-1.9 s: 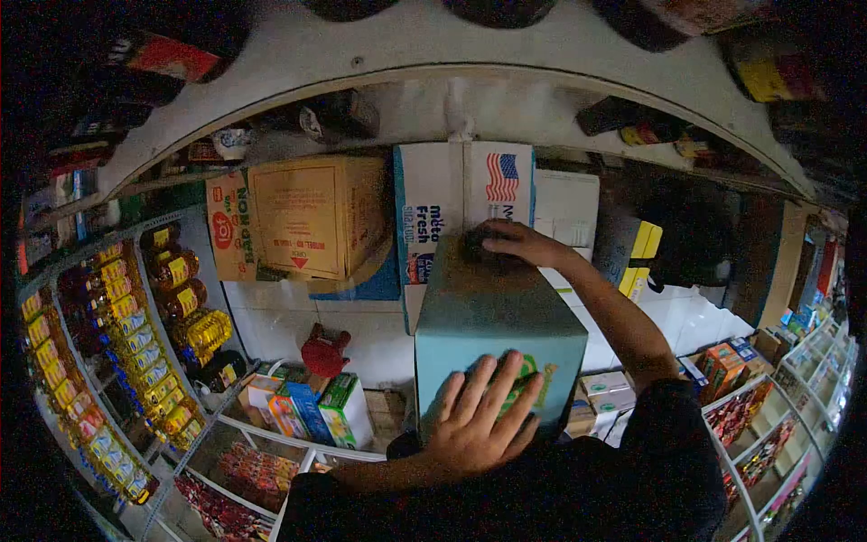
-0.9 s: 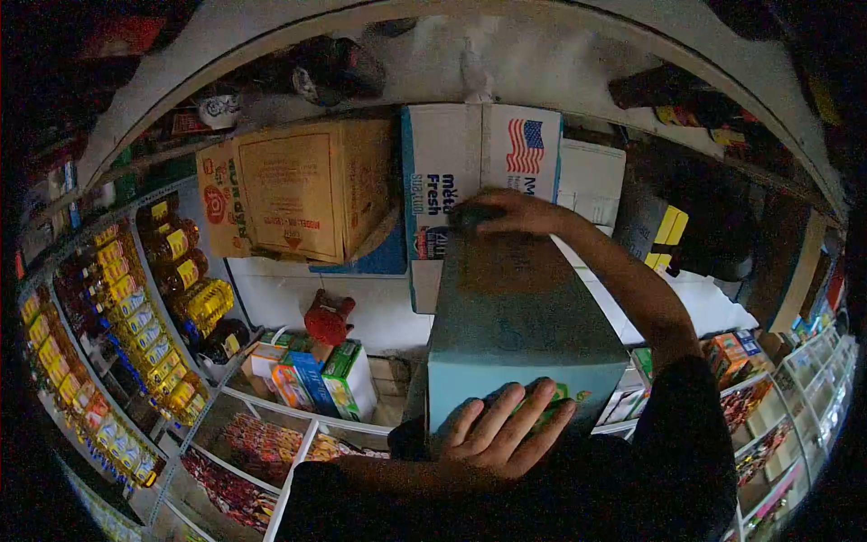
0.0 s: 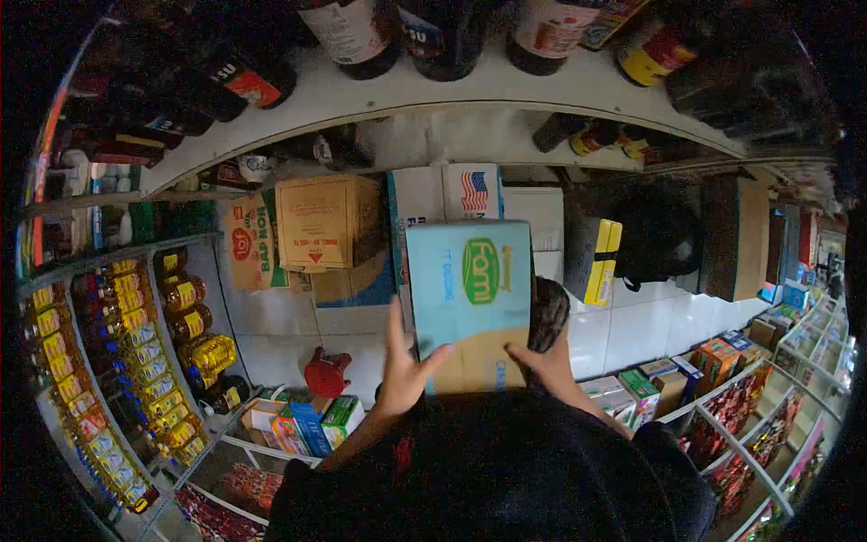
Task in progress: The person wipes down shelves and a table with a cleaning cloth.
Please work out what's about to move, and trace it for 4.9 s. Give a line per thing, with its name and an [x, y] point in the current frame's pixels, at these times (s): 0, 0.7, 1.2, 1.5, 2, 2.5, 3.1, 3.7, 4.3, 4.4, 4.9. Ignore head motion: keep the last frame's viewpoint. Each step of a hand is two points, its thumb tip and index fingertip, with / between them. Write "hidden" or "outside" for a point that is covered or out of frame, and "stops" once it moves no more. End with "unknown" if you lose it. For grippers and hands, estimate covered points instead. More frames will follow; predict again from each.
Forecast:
light blue and tan Fami carton: [470, 305] [460, 244] [466, 255] [466, 255] [466, 255] hidden hidden hidden hidden hidden hidden
dark patterned cleaning cloth: [547, 312] [538, 253] [591, 406] [640, 444] [675, 415] [736, 357] [784, 359] [805, 335] [819, 320] [820, 318] [825, 295]
left hand: [447, 345]/[413, 301] [448, 279]/[422, 237] [584, 416]/[605, 383] [633, 447]/[659, 430] [683, 403]/[695, 398] [728, 346]/[734, 328] [788, 354]/[788, 351] [809, 333]/[808, 329] [820, 323]/[819, 319] [819, 322]/[819, 318] [820, 294]/[823, 284]
right hand: [510, 341]/[545, 292] [502, 274]/[527, 243] [593, 412]/[591, 384] [653, 444]/[648, 430] [663, 430]/[663, 422] [745, 376]/[739, 372] [779, 369]/[779, 368] [806, 337]/[805, 337] [816, 325]/[819, 321] [818, 323]/[821, 318] [829, 299]/[831, 293]

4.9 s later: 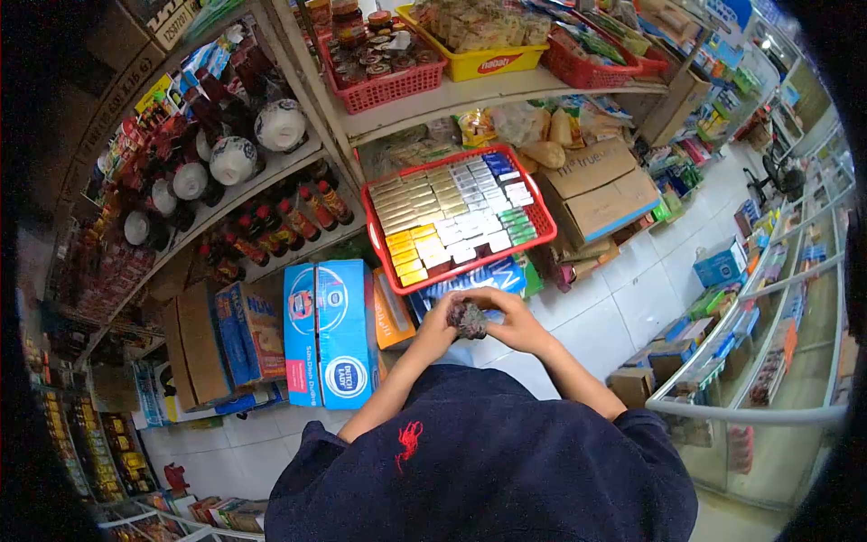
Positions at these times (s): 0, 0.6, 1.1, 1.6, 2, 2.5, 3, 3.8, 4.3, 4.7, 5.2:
dark patterned cleaning cloth: [467, 318] [420, 296] [422, 320] [467, 262] [492, 270] [482, 278] [484, 275] [442, 300] [414, 345] [410, 331] [463, 228]
small white cigarette pack: hidden hidden [395, 48] [456, 183] [496, 237] [483, 237] [478, 239] hidden hidden hidden hidden
red pull-tab food can: [424, 60] [424, 60] [424, 60] [424, 60] [424, 60] [424, 60] [424, 60] [424, 60] [420, 51] [425, 34] [501, 213]
left hand: [465, 326]/[461, 291] [410, 281]/[404, 287] [404, 317]/[402, 322] [460, 236]/[462, 238] [496, 255]/[484, 252] [480, 263]/[469, 252] [480, 260]/[470, 251] [436, 289]/[420, 288] [417, 354]/[389, 346] [381, 328]/[366, 335] [453, 231]/[450, 224]
right hand: [478, 323]/[467, 298] [442, 88]/[441, 73] [394, 67]/[399, 42] [468, 209]/[443, 158] [503, 238]/[495, 215] [493, 237]/[492, 223] [484, 254]/[479, 249] [439, 72]/[438, 55] [415, 53]/[417, 48] [423, 27]/[425, 9] [502, 190]/[488, 185]

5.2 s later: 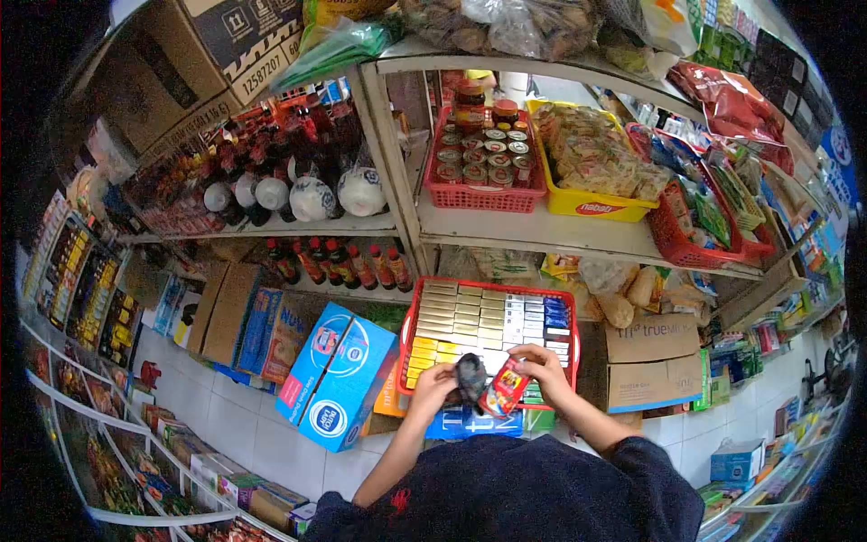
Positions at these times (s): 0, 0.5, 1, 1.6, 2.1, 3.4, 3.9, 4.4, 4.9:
dark patterned cleaning cloth: [469, 379] [493, 355] [505, 359] [519, 367] [516, 324] [450, 318] [452, 302] [456, 305] [475, 314]
red pull-tab food can: [507, 386] [519, 336] [515, 332] [520, 323] [526, 292] [422, 286] [437, 286] [485, 295] [494, 310]
left hand: [458, 379]/[461, 369] [503, 376]/[489, 334] [509, 380]/[506, 329] [520, 338]/[523, 316] [537, 341]/[503, 290] [447, 302]/[424, 271] [446, 288]/[411, 274] [463, 301]/[439, 231] [485, 303]/[473, 270]
right hand: [518, 368]/[510, 355] [521, 320]/[518, 311] [501, 345]/[505, 319] [500, 352]/[522, 288] [541, 299]/[539, 276] [426, 255]/[430, 263] [453, 324]/[458, 277] [510, 314]/[482, 295] [502, 332]/[503, 302]

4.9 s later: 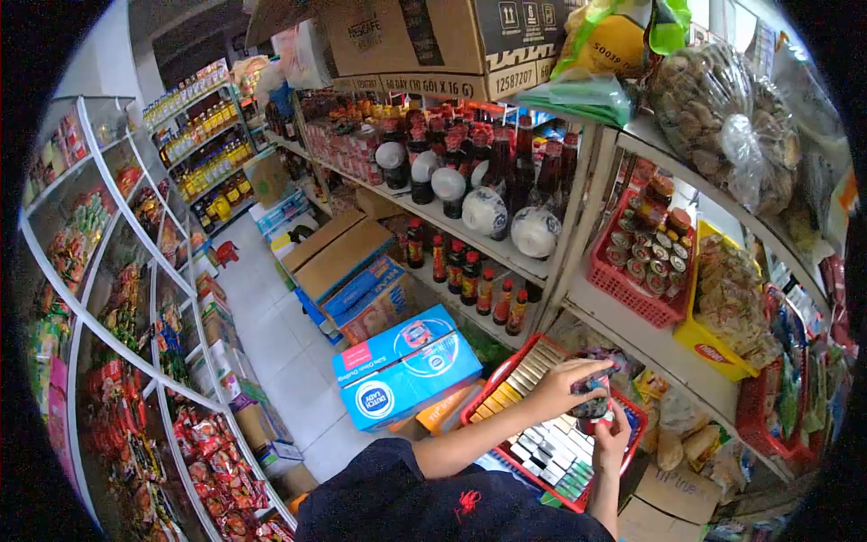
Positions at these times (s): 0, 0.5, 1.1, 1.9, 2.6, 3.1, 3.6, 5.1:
dark patterned cleaning cloth: [589, 400] [585, 386] [613, 399] [611, 418] [587, 418] [566, 447] [545, 410] [487, 399]
red pull-tab food can: [597, 402] [586, 416] [612, 431] [656, 411] [607, 418] [573, 411] [559, 392] [674, 311]
left hand: [602, 396]/[609, 362] [594, 365]/[578, 369] [623, 378]/[608, 384] [612, 390]/[618, 385] [598, 444]/[614, 413] [578, 435]/[557, 385] [554, 384]/[540, 362] [487, 373]/[473, 359]
right hand: [593, 424]/[606, 399] [591, 428]/[591, 405] [599, 441]/[625, 415] [662, 432]/[676, 384] [632, 408]/[622, 388] [584, 418]/[595, 380] [564, 429]/[576, 373] [670, 321]/[680, 310]

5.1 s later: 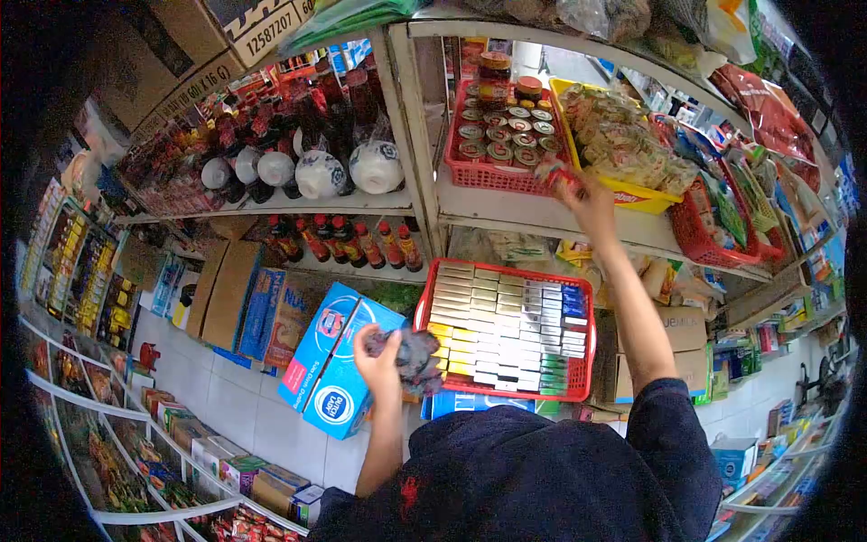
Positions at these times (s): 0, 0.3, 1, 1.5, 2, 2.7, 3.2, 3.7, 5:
dark patterned cleaning cloth: [413, 358] [380, 378] [401, 359] [423, 358] [473, 389] [588, 274] [539, 302] [554, 318] [493, 353]
red pull-tab food can: [558, 176] [553, 150] hidden hidden hidden hidden hidden hidden hidden
red pull-tab food can: [526, 157] [526, 157] [522, 148] [532, 131] [466, 328] [548, 291] [524, 333] [526, 345] [490, 302]
left hand: [397, 334]/[377, 328] [359, 355]/[345, 353] [381, 332]/[375, 333] [413, 334]/[407, 336] [489, 345]/[469, 321] [558, 314]/[542, 275] [531, 343]/[535, 322] [525, 344]/[545, 324] [487, 296]/[470, 267]
right hand: [559, 188]/[564, 172] [557, 145]/[562, 128] [517, 163]/[533, 135] [534, 124]/[558, 100] [499, 344]/[512, 310] [598, 256]/[597, 239] [526, 325]/[530, 294] [551, 339]/[558, 315] [508, 369]/[513, 307]

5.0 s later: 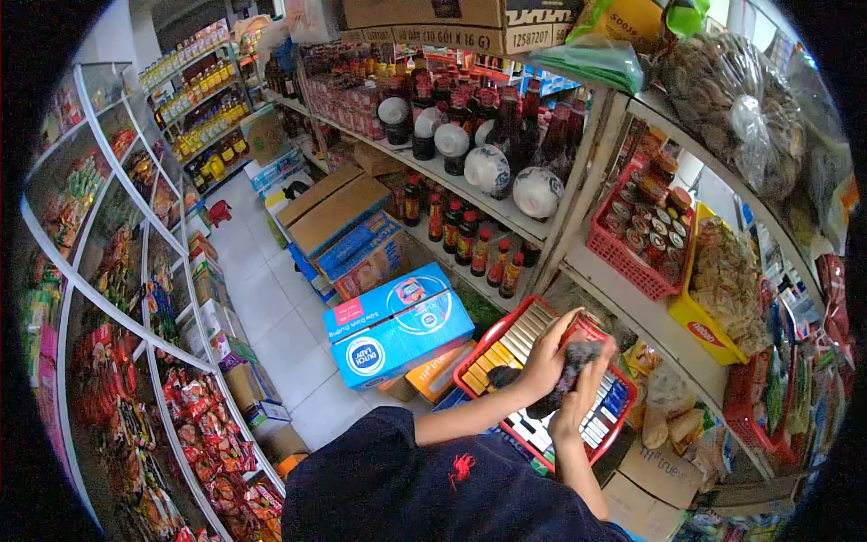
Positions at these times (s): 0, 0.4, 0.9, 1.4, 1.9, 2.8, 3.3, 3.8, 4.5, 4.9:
dark patterned cleaning cloth: [566, 377] [601, 401] [588, 402] [575, 399] [574, 391] [563, 415] [555, 404] [612, 452] [641, 383] [533, 332]
red pull-tab food can: [583, 340] [614, 363] [608, 359] [603, 347] [587, 344] [588, 363] [607, 361] [660, 241] [655, 257] [655, 257]
left hand: [582, 335]/[579, 308] [612, 369]/[609, 321] [618, 370]/[609, 350] [622, 358]/[607, 319] [607, 350]/[596, 310] [593, 346]/[591, 325] [603, 381]/[620, 334] [663, 257]/[659, 222] [614, 408]/[625, 376] [523, 349]/[518, 334]
right hand: [569, 396]/[601, 351] [637, 359]/[640, 341] [618, 376]/[615, 359] [637, 354]/[641, 325] [612, 354]/[616, 324] [618, 346]/[571, 340] [624, 358]/[598, 349] [646, 430]/[628, 432] [659, 383]/[666, 374] [657, 309]/[666, 297]

